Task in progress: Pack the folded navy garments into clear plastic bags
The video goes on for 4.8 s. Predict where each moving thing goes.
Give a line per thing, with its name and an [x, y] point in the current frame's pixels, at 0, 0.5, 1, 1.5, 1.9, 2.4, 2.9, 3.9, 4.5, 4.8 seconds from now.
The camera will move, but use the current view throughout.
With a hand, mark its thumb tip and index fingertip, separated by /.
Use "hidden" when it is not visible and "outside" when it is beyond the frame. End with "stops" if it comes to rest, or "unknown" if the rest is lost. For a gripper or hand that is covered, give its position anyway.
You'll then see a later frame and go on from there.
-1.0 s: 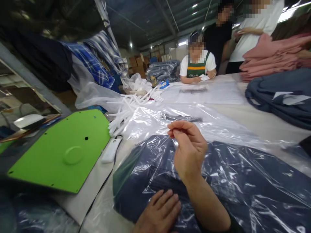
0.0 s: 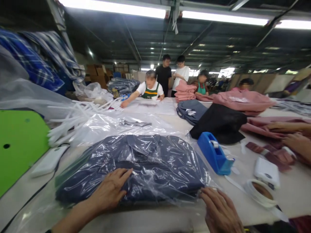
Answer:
navy garment in clear plastic bag: [136, 168] [134, 166] [142, 164] [144, 163] [138, 163] [138, 163] [138, 164] [137, 164] [133, 162] [137, 160]
strip of clear tape: hidden hidden hidden hidden hidden hidden hidden hidden [227, 151] [236, 165]
left hand: [121, 190]/[132, 171] [129, 192]/[137, 186] [142, 177]/[131, 186] [139, 173]/[135, 182] [148, 175]/[158, 169] [163, 176]/[158, 176] [161, 170]/[159, 175] [176, 183]/[182, 172] stops
right hand: [213, 210]/[199, 195] [242, 213]/[236, 210] [227, 172]/[226, 184] [212, 165]/[212, 173] [209, 168]/[210, 176] [200, 169]/[194, 163] [195, 168]/[198, 173] [210, 163]/[213, 167] [225, 151]/[223, 156] [241, 164]/[236, 166]

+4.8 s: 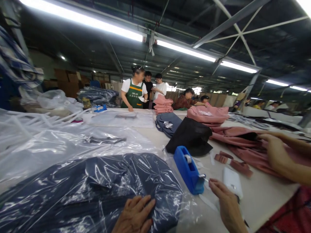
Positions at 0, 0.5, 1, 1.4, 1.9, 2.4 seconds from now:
navy garment in clear plastic bag: [95, 195] [97, 195] [86, 210] [78, 213] [76, 214] [84, 210]
strip of clear tape: [207, 181] [204, 183] [201, 186] [170, 197] [159, 191] [159, 184]
left hand: [149, 218]/[155, 201] [149, 217]/[154, 201] [150, 220]/[157, 201] [153, 219]/[157, 201] stops
right hand: [210, 180]/[207, 181] [204, 183]/[205, 190] [199, 192]/[201, 196] [170, 201]/[180, 202] [170, 194]/[169, 197] [168, 194]/[166, 189]

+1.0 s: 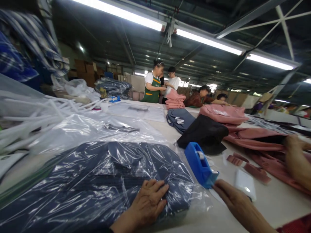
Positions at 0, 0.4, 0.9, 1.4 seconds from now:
navy garment in clear plastic bag: [109, 183] [104, 184] [103, 184] [108, 182]
strip of clear tape: [214, 181] [184, 185] [172, 179] [171, 173]
right hand: [212, 186]/[213, 191] [184, 189]/[194, 191] [182, 183]/[181, 185] [179, 183]/[177, 179]

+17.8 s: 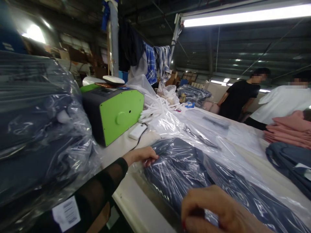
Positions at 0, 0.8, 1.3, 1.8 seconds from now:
navy garment in clear plastic bag: [214, 184] [202, 176] [208, 177] [212, 183]
right hand: [187, 229]/outside [163, 161]/[165, 162] [165, 161]/[169, 155] [153, 170]/[153, 162]

